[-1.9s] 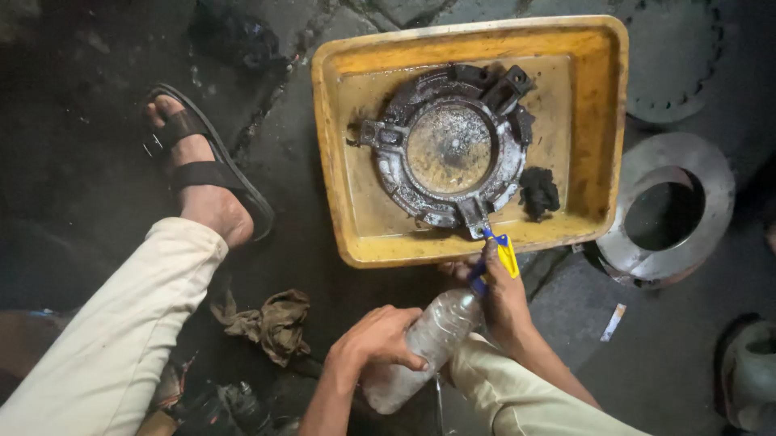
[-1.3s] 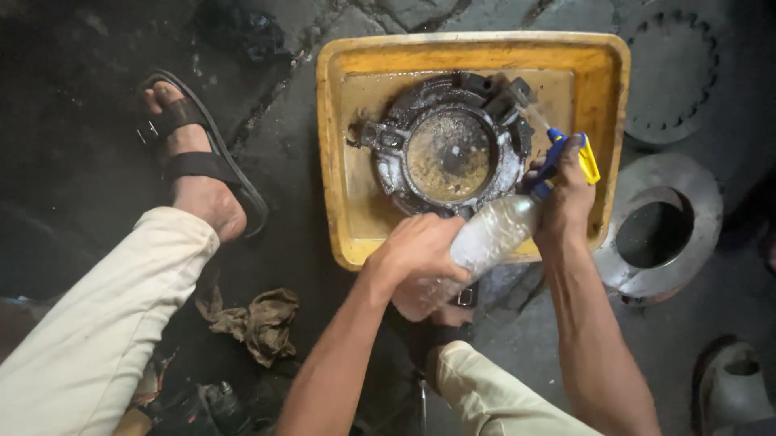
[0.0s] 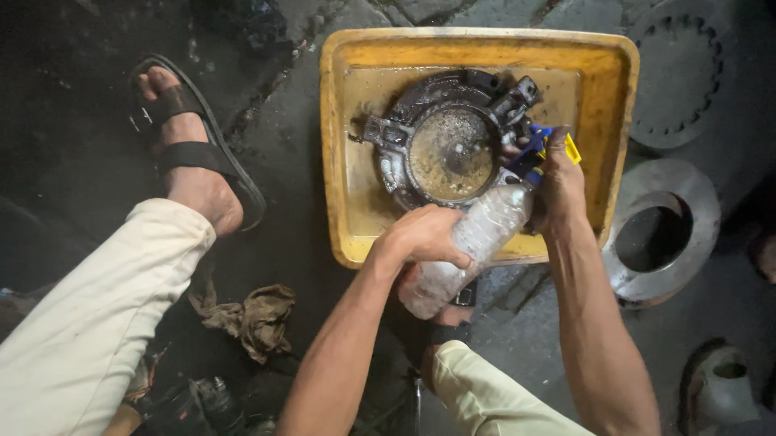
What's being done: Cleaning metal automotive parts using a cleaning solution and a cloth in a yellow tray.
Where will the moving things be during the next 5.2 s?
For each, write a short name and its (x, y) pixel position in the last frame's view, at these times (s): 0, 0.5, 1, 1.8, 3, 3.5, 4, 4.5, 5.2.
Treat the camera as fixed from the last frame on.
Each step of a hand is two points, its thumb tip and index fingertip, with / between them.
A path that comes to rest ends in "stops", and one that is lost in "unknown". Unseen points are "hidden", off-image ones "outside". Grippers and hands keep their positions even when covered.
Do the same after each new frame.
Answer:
clear plastic spray bottle with blue and yellow trigger: (479, 237) (477, 241) (422, 272) (408, 275) (94, 78) (28, 29) (38, 38) (49, 54) (34, 63)
small black cleaning cloth: (541, 209) (541, 209) (541, 209) (541, 209) (532, 209) (539, 143) (506, 192) (522, 156) (504, 198)
left hand: (463, 266)/(462, 231) (463, 274)/(456, 239) (419, 308)/(407, 272) (407, 304)/(398, 267) (218, 145)/(154, 90) (32, 41)/(29, 28) (48, 58)/(49, 57) (45, 57)/(46, 54) (371, 173)/(304, 135)
right hand: (566, 130)/(526, 142) (561, 136)/(529, 147) (459, 154)/(436, 167) (430, 156)/(421, 169) (541, 218)/(546, 198) (522, 165)/(524, 134) (511, 198)/(519, 194) (513, 167)/(516, 154) (508, 202)/(505, 195)

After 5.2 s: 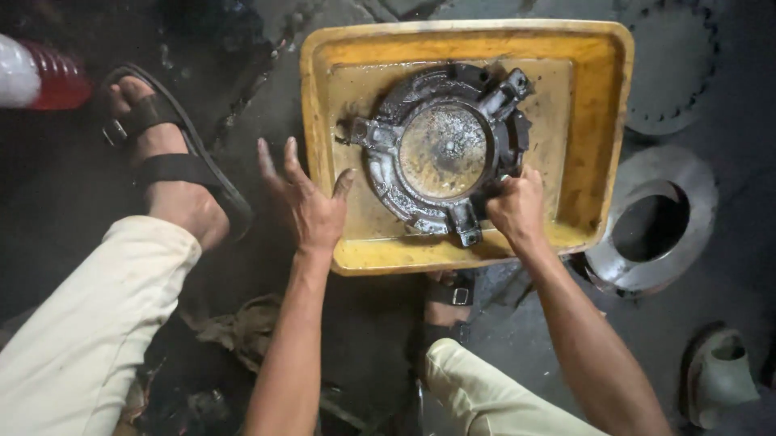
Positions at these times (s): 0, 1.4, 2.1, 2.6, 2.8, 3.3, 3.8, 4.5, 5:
small black cleaning cloth: (495, 191) (503, 176) (524, 182) (488, 220) (519, 193) (537, 143) (530, 124) (490, 105) (506, 94)
left hand: (358, 174)/(289, 139) (353, 165)/(297, 141) (347, 168)/(300, 145) (338, 167)/(296, 143) (335, 171)/(295, 146) (352, 174)/(308, 143) (360, 182)/(331, 145) (354, 176)/(324, 148) (355, 171)/(326, 145)
right hand: (499, 196)/(496, 188) (503, 177)/(507, 169) (524, 188)/(528, 173) (500, 227)/(497, 209) (523, 200)/(522, 181) (538, 149)/(544, 137) (523, 120)/(529, 110) (480, 132)/(489, 125) (501, 112)/(513, 98)

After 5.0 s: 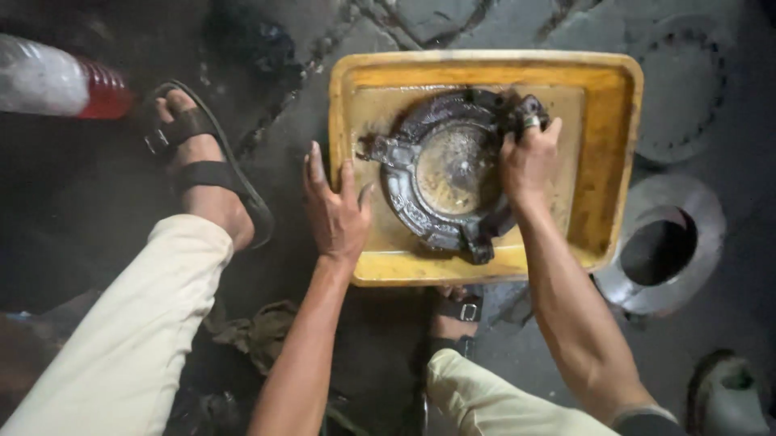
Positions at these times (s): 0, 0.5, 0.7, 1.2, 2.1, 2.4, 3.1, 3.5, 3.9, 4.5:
small black cleaning cloth: (519, 119) (509, 120) (461, 139) (448, 138) (508, 114) (475, 115) (453, 129) (414, 150) (409, 151) (416, 140)
left hand: (372, 186)/(347, 161) (360, 188)/(336, 165) (365, 188)/(339, 165) (367, 182)/(341, 158) (361, 185)/(338, 156) (357, 183)/(330, 155) (351, 186)/(330, 159) (353, 185)/(332, 156) (349, 185)/(328, 156) (345, 185)/(318, 155)
right hand: (513, 135)/(525, 122) (500, 134)/(506, 122) (461, 147)/(459, 134) (443, 142)/(447, 128) (500, 126)/(509, 117) (458, 131)/(482, 111) (453, 120)/(454, 112) (420, 147)/(415, 137) (416, 155)/(418, 147) (428, 145)/(421, 134)

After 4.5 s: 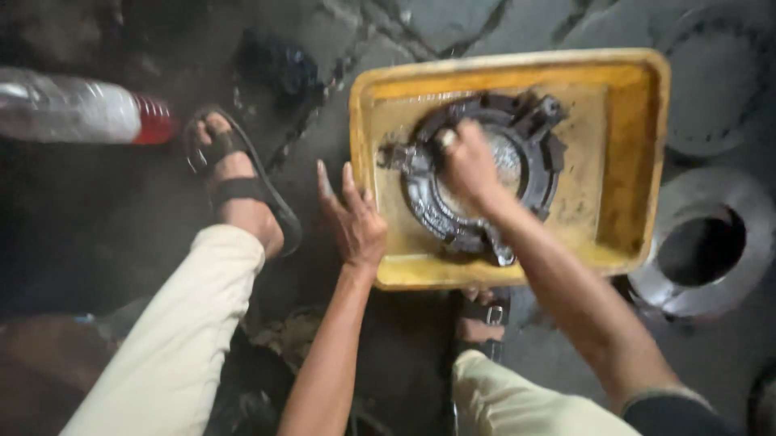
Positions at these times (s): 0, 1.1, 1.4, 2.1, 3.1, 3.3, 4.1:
small black cleaning cloth: (441, 143) (425, 143) (430, 143) (425, 161) (432, 175) (432, 187) (440, 192)
right hand: (453, 148)/(446, 137) (429, 152)/(422, 137) (442, 149)/(439, 133) (432, 178)/(430, 164) (433, 197)/(424, 176) (438, 209)/(424, 182) (438, 212)/(428, 191)

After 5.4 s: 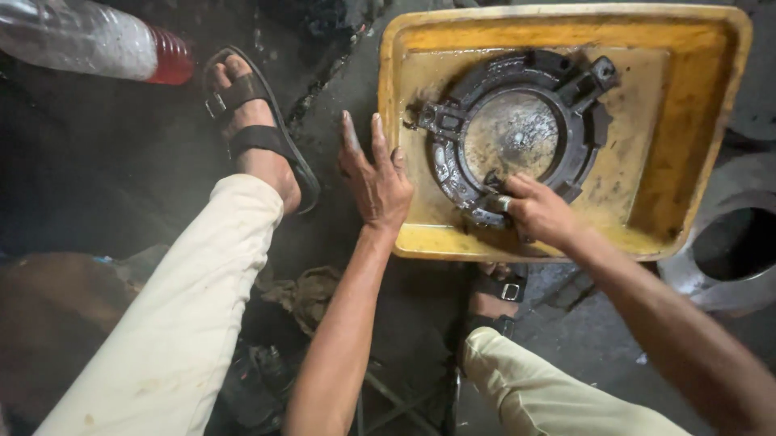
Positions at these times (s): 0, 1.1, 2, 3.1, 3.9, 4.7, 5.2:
small black cleaning cloth: (495, 189) (548, 177) (540, 148) (579, 127) (552, 186) (527, 195) (523, 202)
right hand: (499, 213)/(488, 199) (559, 147)/(552, 152) (554, 92)/(550, 129) (565, 134)/(558, 115) (564, 182)/(561, 183) (527, 227)/(530, 210) (538, 216)/(528, 200)

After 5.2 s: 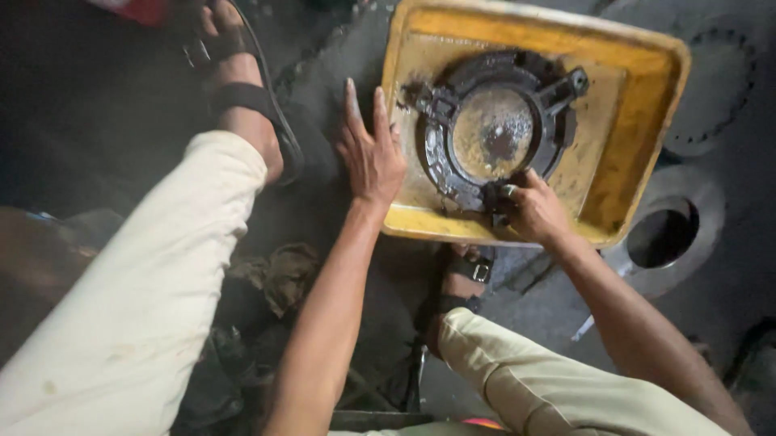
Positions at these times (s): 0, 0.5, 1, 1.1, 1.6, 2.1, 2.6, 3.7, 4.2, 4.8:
small black cleaning cloth: (497, 196) (497, 199) (483, 155) (457, 152) (440, 165) (458, 186) (484, 196) (441, 172) (426, 140) (423, 142)
right hand: (509, 210)/(502, 195) (495, 213)/(494, 188) (483, 167)/(487, 134) (450, 168)/(452, 146) (453, 183)/(451, 174) (473, 205)/(470, 197) (495, 210)/(491, 202) (442, 189)/(446, 167) (441, 156)/(438, 137) (432, 152)/(428, 141)

